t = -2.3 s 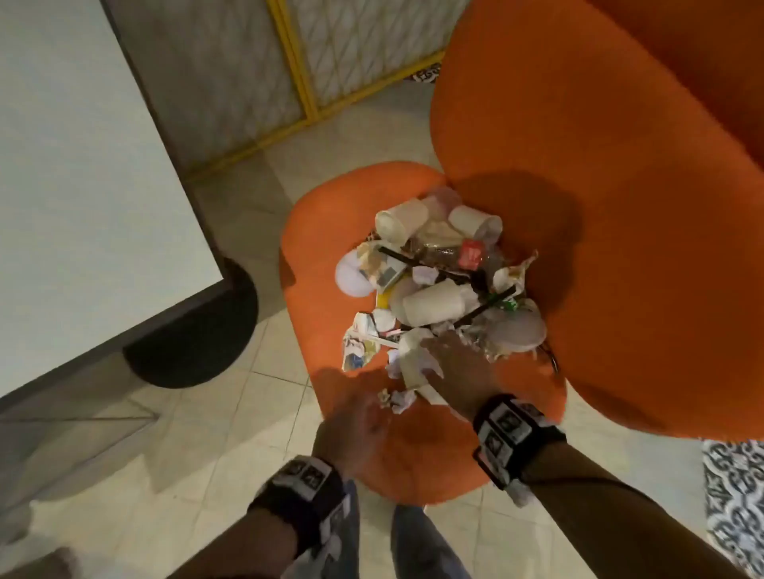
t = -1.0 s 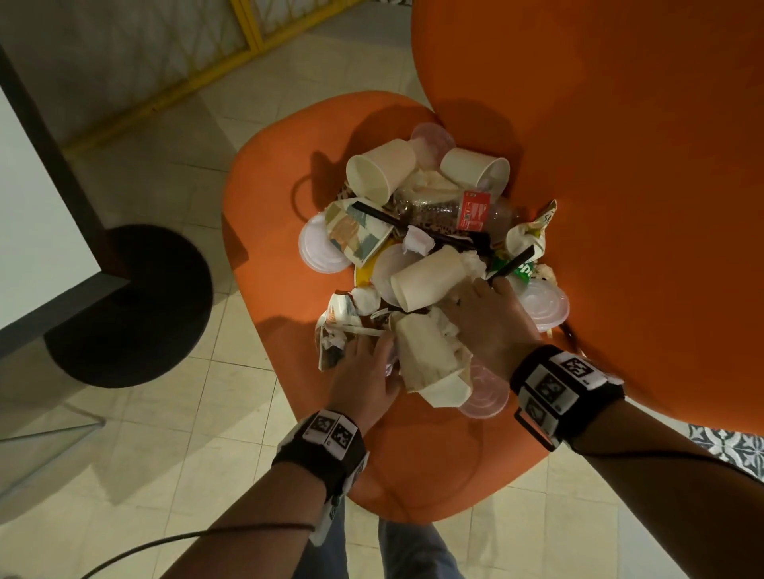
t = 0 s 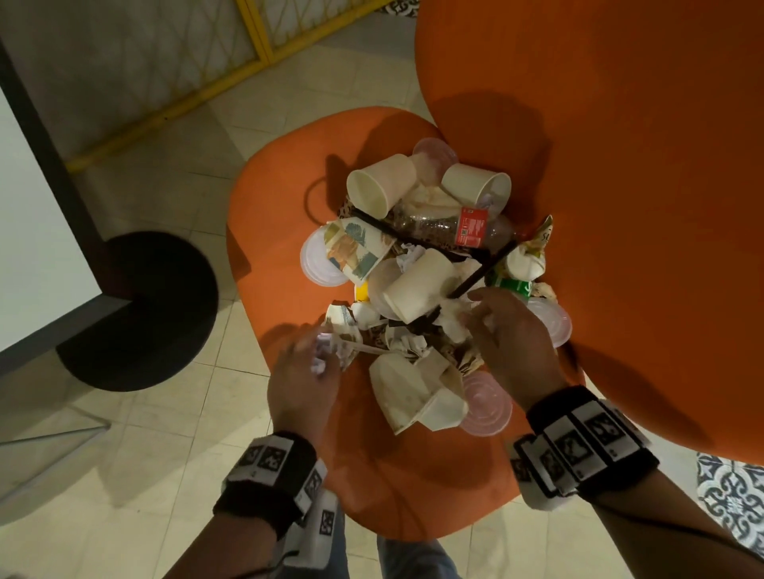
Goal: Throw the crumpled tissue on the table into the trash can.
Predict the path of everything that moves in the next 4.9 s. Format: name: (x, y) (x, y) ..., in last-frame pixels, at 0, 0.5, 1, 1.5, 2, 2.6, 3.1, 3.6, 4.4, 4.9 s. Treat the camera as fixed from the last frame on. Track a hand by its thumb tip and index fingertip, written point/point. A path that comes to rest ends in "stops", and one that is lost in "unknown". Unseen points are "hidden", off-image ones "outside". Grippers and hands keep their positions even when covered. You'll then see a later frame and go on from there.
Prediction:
small crumpled white tissue: (323, 351) (306, 342) (326, 314) (348, 283) (417, 269) (383, 254) (231, 364) outside outside outside
large crumpled white tissue: (455, 318) (468, 298) (482, 280) (494, 262) (469, 294) (438, 332) (275, 377) outside outside outside
left hand: (329, 349)/(321, 326) (311, 339)/(315, 333) (360, 338)/(343, 326) (362, 274)/(365, 274) (421, 264)/(439, 259) (399, 255)/(389, 252) (251, 338)/(234, 362) outside outside outside
right hand: (464, 315)/(466, 306) (507, 257)/(511, 288) (475, 276)/(479, 278) (501, 268)/(502, 245) (405, 351)/(438, 327) (415, 335)/(429, 327) (322, 340)/(332, 350) outside outside outside

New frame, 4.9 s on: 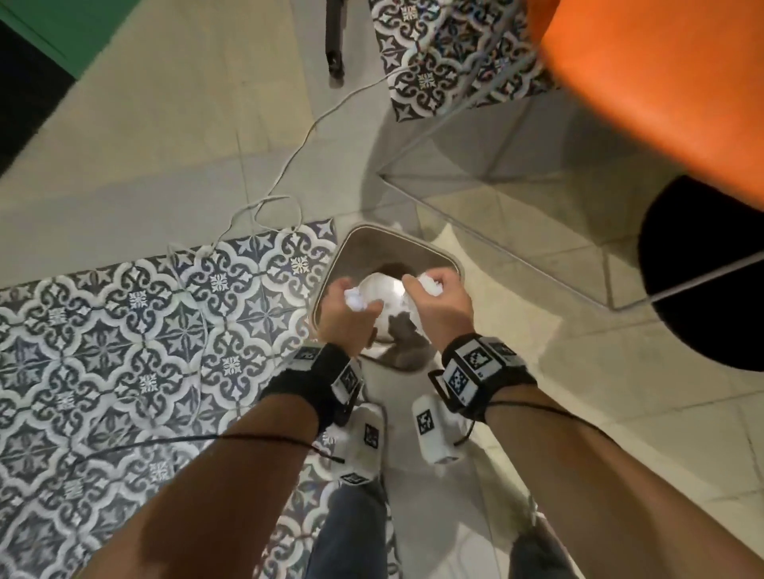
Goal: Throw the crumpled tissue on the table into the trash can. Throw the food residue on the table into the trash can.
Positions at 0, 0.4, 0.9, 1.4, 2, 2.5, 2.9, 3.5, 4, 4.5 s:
small crumpled white tissue: (356, 298) (342, 288) (395, 314) (467, 341) (458, 337) (458, 337) hidden hidden hidden hidden
large crumpled white tissue: (427, 285) (409, 297) (409, 297) (519, 349) (506, 345) (506, 345) hidden hidden hidden hidden
small brown trash can: (389, 296) (389, 296) (420, 314) (510, 345) (492, 329) stops
left hand: (391, 297)/(356, 281) (350, 293)/(348, 277) (353, 302)/(357, 297) (462, 332)/(461, 329) (480, 373)/(466, 332) outside outside outside outside outside
right hand: (408, 276)/(420, 280) (412, 275)/(426, 269) (482, 329)/(483, 334) (582, 366)/(577, 367) (595, 433)/(635, 411) outside outside outside outside outside

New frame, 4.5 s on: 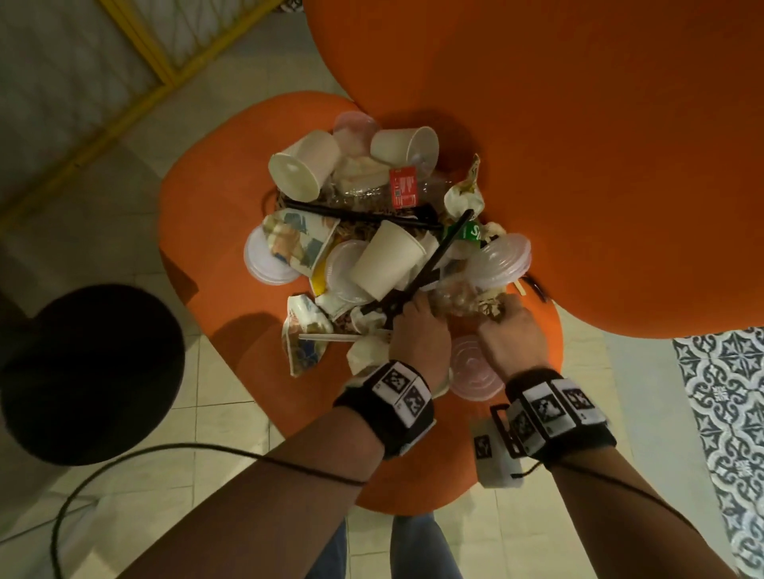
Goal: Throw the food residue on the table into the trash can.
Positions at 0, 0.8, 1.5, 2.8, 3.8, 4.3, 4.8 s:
small clump of brown food scraps: hidden hidden (431, 332) (253, 384) outside outside outside
large clump of brown food scraps: (491, 308) (522, 240) (499, 239) (399, 363) outside outside outside
left hand: (434, 324)/(432, 305) (453, 324)/(434, 294) (435, 312)/(433, 290) (206, 398)/(190, 388) outside outside outside
right hand: (480, 321)/(490, 305) (500, 227)/(518, 244) (489, 232)/(499, 224) (346, 376)/(352, 373) outside outside outside

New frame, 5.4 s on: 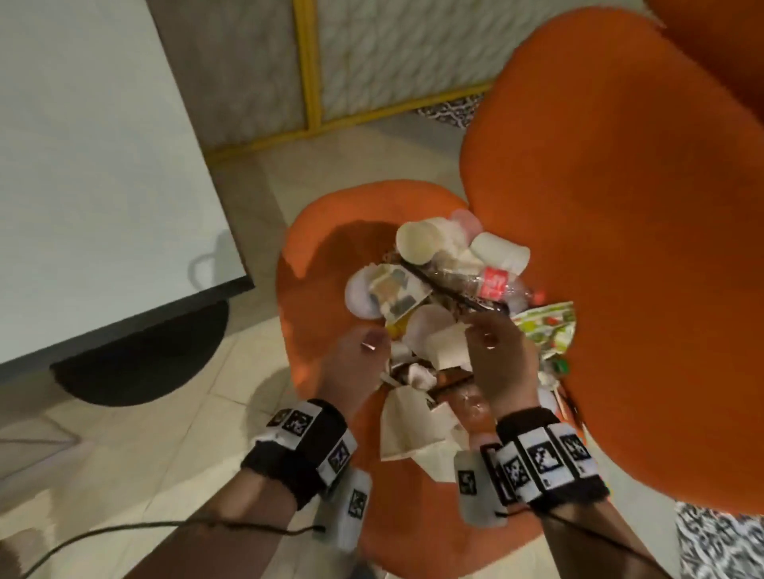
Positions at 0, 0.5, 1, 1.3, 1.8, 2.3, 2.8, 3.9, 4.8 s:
brown food scraps with white paper: hidden hidden hidden hidden hidden (428, 234) (384, 265) (413, 248) hidden
handful of pale food scraps: hidden hidden hidden hidden (513, 318) (552, 288) hidden hidden (549, 319)
left hand: (387, 337)/(393, 337) (452, 318)/(442, 325) (448, 338)/(447, 341) (445, 315)/(451, 307) (453, 319)/(447, 318) (422, 231)/(425, 231) (400, 264)/(388, 262) (418, 252)/(399, 259) (421, 283)/(420, 285)
right hand: (472, 334)/(462, 322) (496, 327)/(483, 320) (480, 342)/(484, 323) (494, 341)/(486, 333) (517, 320)/(523, 322) (558, 289)/(549, 278) (500, 271)/(505, 278) (469, 304)/(468, 319) (525, 304)/(536, 338)

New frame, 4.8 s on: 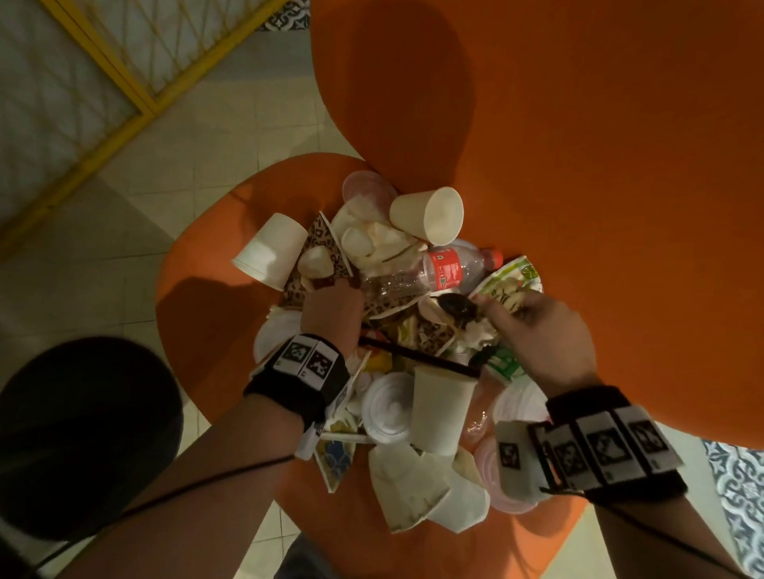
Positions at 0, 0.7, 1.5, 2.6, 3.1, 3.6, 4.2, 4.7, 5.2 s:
brown food scraps with white paper: hidden (327, 275) hidden hidden hidden (336, 345) hidden hidden (370, 397)
handful of pale food scraps: (516, 303) (477, 314) (517, 342) (484, 302) (483, 308) (482, 315) (520, 309) (469, 372) (526, 296)
white paper cup: (441, 408) (441, 408) (441, 408) (441, 408) (441, 408) (441, 408) (441, 408) (434, 393) (465, 298)
translucent round plastic lid: (389, 407) (389, 407) (389, 407) (389, 407) (370, 411) (378, 371) (361, 321) stops
left hand: (348, 305)/(349, 303) (340, 285)/(338, 251) (363, 381)/(366, 372) (358, 374)/(364, 354) (353, 380)/(344, 356) (355, 352)/(343, 351) (400, 396)/(377, 374) (376, 400)/(358, 378) (362, 401)/(353, 390)
right hand: (481, 296)/(507, 330) (461, 321)/(480, 320) (493, 343)/(510, 346) (475, 312)/(489, 309) (451, 340)/(464, 335) (460, 322)/(484, 323) (478, 313)/(506, 338) (440, 388)/(445, 372) (498, 298)/(508, 283)

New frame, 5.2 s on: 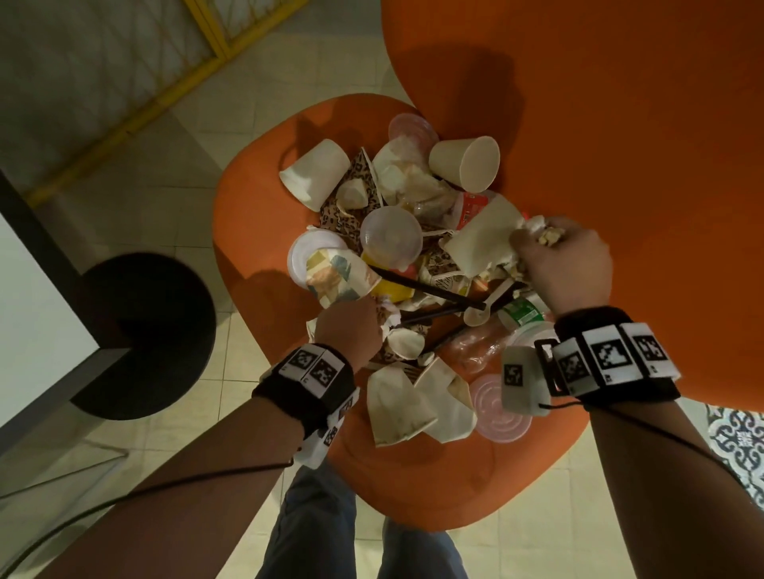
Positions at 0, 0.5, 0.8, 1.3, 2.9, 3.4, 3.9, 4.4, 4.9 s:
brown food scraps with white paper: (384, 315) (347, 314) (273, 302) (279, 322) hidden (313, 180) (349, 175) (403, 177) hidden
handful of pale food scraps: (543, 233) (507, 256) (381, 311) hidden (514, 306) (493, 276) hidden hidden hidden
white paper cup: (487, 236) (483, 257) (504, 265) (504, 265) (489, 253) (453, 229) (460, 241) stops
left hand: (377, 316)/(371, 308) (357, 306)/(353, 315) (297, 293)/(290, 303) (307, 303)/(305, 325) (332, 236)/(313, 229) (332, 205)/(309, 205) (363, 187)/(347, 190) (412, 189)/(416, 153) (438, 195)/(436, 198)
right hand: (516, 229)/(529, 222) (484, 251)/(491, 240) (370, 308)/(386, 315) (354, 307)/(356, 301) (495, 289)/(492, 277) (471, 262)/(462, 270) (510, 258)/(513, 270) (479, 273)/(487, 277) (469, 289)/(477, 283)

